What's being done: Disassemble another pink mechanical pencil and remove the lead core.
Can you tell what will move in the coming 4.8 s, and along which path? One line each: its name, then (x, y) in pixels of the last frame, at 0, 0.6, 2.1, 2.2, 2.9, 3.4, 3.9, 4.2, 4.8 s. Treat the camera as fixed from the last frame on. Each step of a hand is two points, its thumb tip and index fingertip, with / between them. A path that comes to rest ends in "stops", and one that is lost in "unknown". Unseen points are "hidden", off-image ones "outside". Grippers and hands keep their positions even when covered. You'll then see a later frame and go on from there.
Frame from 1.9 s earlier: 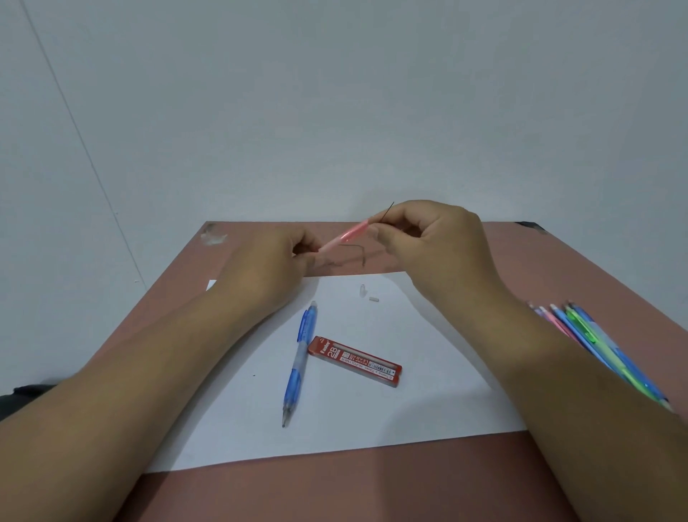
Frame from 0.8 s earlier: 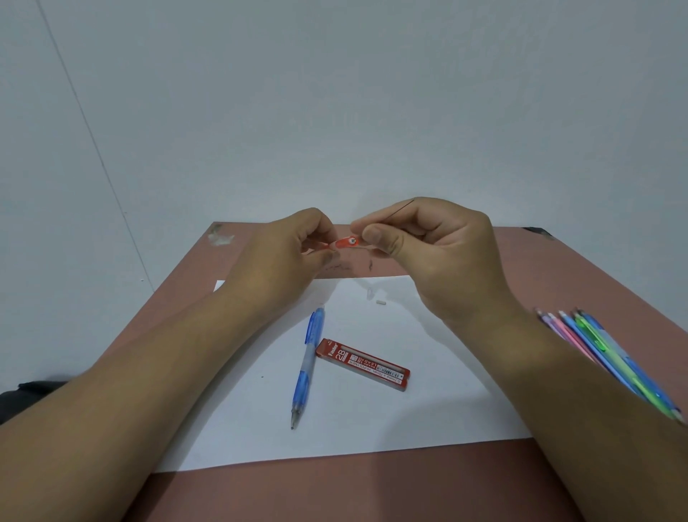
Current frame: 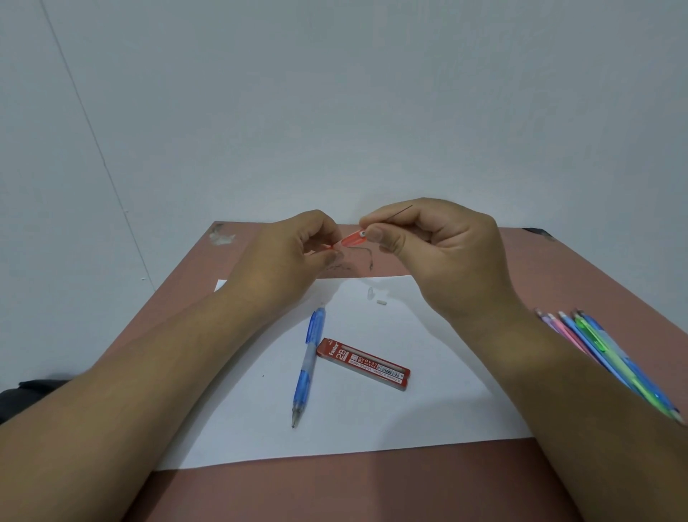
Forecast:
pink mechanical pencil: (339, 245) (339, 245) (338, 231) (333, 226) (346, 242) stops
thin pencil lead: (391, 217) (391, 214) (356, 174) (342, 167) hidden hidden (396, 206) stops
left hand: (339, 250)/(341, 243) (337, 249)/(339, 243) (340, 248)/(335, 239) (331, 243)/(339, 235) (338, 251)/(357, 239) (341, 250)/(358, 237) (342, 251)/(361, 238) (342, 251)/(363, 236) (340, 252)/(359, 232)
right hand: (372, 232)/(369, 220) (377, 228)/(375, 219) (378, 279)/(381, 285) (378, 283)/(383, 289) (394, 212)/(389, 209) (396, 210)/(387, 198) (413, 196)/(405, 202) (406, 204)/(398, 206) (414, 200)/(404, 200)

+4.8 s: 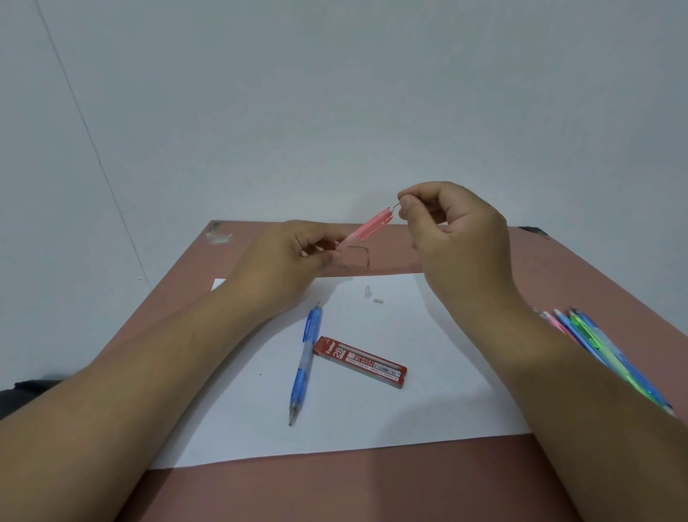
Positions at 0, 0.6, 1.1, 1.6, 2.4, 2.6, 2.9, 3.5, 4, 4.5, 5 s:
pink mechanical pencil: (347, 242) (343, 243) (346, 241) (347, 248) (347, 243) (344, 243) (332, 243) (330, 244) (333, 245) (337, 246) (338, 248)
small white pencil eraser: (378, 300) (378, 300) (378, 300) (378, 300) (378, 300) (378, 300) (378, 300) (375, 265) (372, 227) stops
left hand: (337, 250)/(356, 231) (335, 251)/(351, 238) (340, 251)/(354, 237) (343, 256)/(356, 243) (341, 252)/(359, 233) (337, 252)/(357, 229) (323, 247)/(343, 232) (317, 246)/(341, 238) (319, 249)/(338, 242) (325, 252)/(345, 241) (328, 252)/(347, 244)
right hand: (410, 199)/(400, 199) (411, 198)/(402, 198) (400, 205)/(389, 202) (407, 212)/(386, 207) (404, 209)/(394, 204) (404, 211)/(395, 204) (395, 272)/(389, 278) (390, 254)/(391, 261) (379, 228)/(375, 218) (377, 230)/(375, 218) (382, 228)/(380, 217)

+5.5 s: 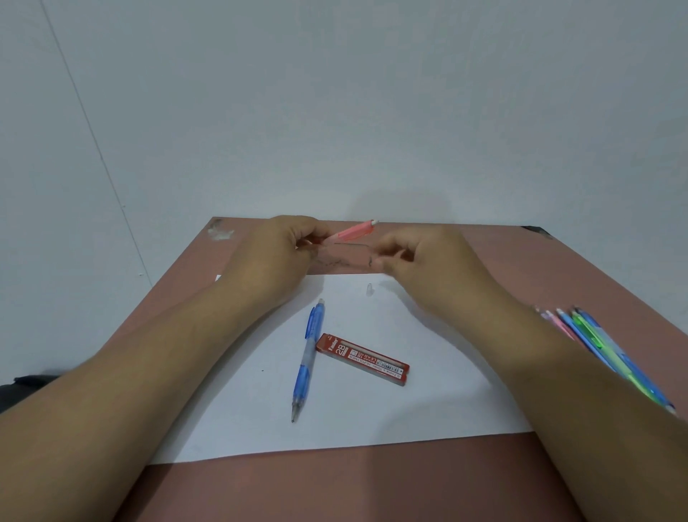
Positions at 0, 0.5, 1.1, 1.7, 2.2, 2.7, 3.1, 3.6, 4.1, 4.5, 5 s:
pink mechanical pencil: (332, 239) (329, 238) (334, 238) (418, 232) (452, 238) stops
clear pencil end cap: (370, 288) (381, 226) (380, 227) (460, 183) (506, 200) (505, 200) (506, 201) (507, 203) (509, 199) stops
left hand: (310, 245)/(337, 234) (311, 244)/(334, 236) (315, 243)/(339, 231) (388, 280)/(401, 239) (379, 294)/(406, 282) stops
right hand: (376, 259)/(366, 254) (386, 231)/(382, 227) (380, 226)/(378, 219) (443, 182)/(432, 195) (498, 192)/(488, 218) (500, 191)/(488, 218) (496, 193)/(491, 218) (498, 197)/(495, 220) (501, 192)/(491, 220) stops

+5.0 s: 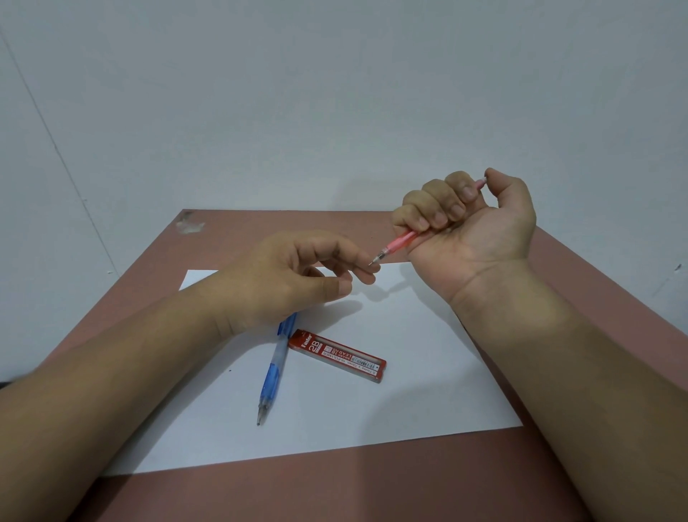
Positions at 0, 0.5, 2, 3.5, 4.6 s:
pink mechanical pencil: (428, 222) (427, 222) (416, 250) (408, 247) (374, 235)
clear pencil end cap: (483, 181) (480, 180) hidden hidden (377, 174)
left hand: (355, 282)/(379, 265) (351, 282)/(378, 269) (327, 273)/(356, 269) (366, 296)/(374, 248) (355, 319)/(348, 294)
right hand: (475, 175)/(467, 202) (469, 176)/(466, 203) (449, 204)/(449, 221) (437, 200)/(440, 220) (369, 200)/(363, 200)

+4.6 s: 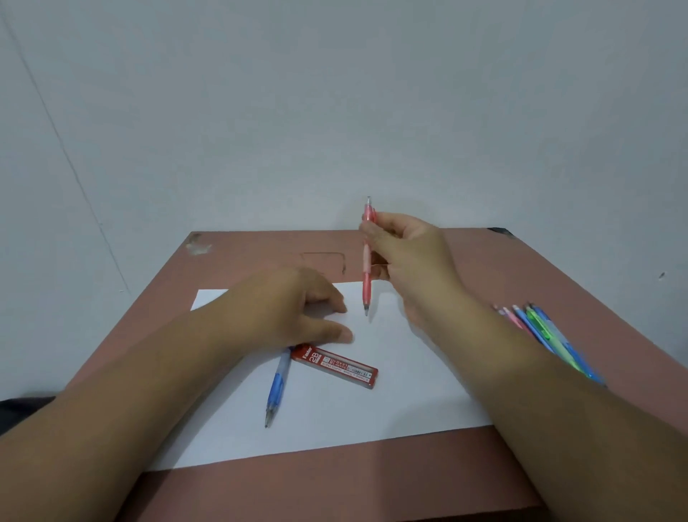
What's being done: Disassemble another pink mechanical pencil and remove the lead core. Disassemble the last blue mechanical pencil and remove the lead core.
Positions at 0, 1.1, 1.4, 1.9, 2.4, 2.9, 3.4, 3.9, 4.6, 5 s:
pink mechanical pencil: (367, 256) (573, 323) (579, 334) (591, 353) stops
blue mechanical pencil: (283, 368) (283, 368) (283, 368) (283, 368) (283, 368) (277, 289) (268, 260) (263, 278) (265, 277) (270, 278)
clear pencil end cap: hidden hidden hidden hidden hidden hidden (347, 246) (344, 288) hidden hidden
small white pencil eraser: hidden hidden hidden hidden hidden hidden (316, 248) (310, 273) (314, 272) (318, 272)
left hand: (351, 332)/(345, 309) (569, 390)/(526, 339) (573, 390)/(525, 342) (380, 335)/(369, 299) (286, 349)/(273, 316) (269, 280)/(279, 284) (267, 259)/(289, 255) (272, 276)/(283, 273) (274, 274)/(287, 271) (275, 275)/(289, 270)
right hand: (362, 224)/(357, 224) (562, 314)/(580, 351) (563, 305)/(567, 329) (453, 301)/(440, 301) (308, 314)/(274, 310) (310, 271)/(299, 268) (357, 249)/(345, 245) (351, 286)/(328, 243) (329, 274)/(325, 272) (331, 269)/(329, 275)

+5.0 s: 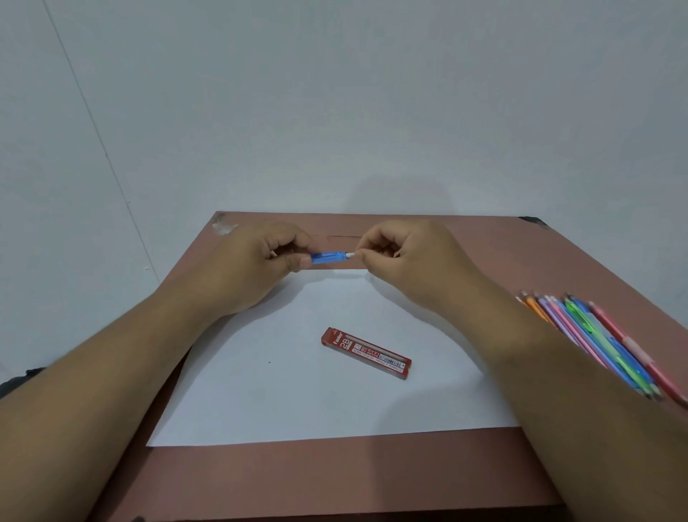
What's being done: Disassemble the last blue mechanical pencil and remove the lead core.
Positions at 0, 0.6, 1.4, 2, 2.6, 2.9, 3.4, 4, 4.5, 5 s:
blue mechanical pencil: (305, 259) (307, 261) (332, 269) (334, 275) (339, 278) stops
red lead refill case: (367, 352) (367, 352) (367, 352) (367, 352) (358, 322) (360, 277) (362, 260) (375, 220) (419, 214) (374, 240)
small white pencil eraser: (353, 255) (370, 296) stops
left hand: (305, 258)/(321, 253) (306, 258)/(321, 251) (317, 266)/(329, 262) (319, 264)/(324, 254) (340, 276)/(334, 271) (344, 275)/(343, 255) (336, 259)/(328, 240) (311, 204)/(323, 213) (286, 185)/(338, 235) (281, 177)/(351, 247)
right hand: (363, 253)/(362, 259) (374, 279)/(372, 276) (379, 259)/(374, 262) (357, 271)/(368, 269) (347, 329)/(363, 319) (349, 285)/(365, 279) (353, 268)/(366, 263) (388, 227)/(372, 196) (420, 219)/(412, 196) (396, 246)/(349, 214)

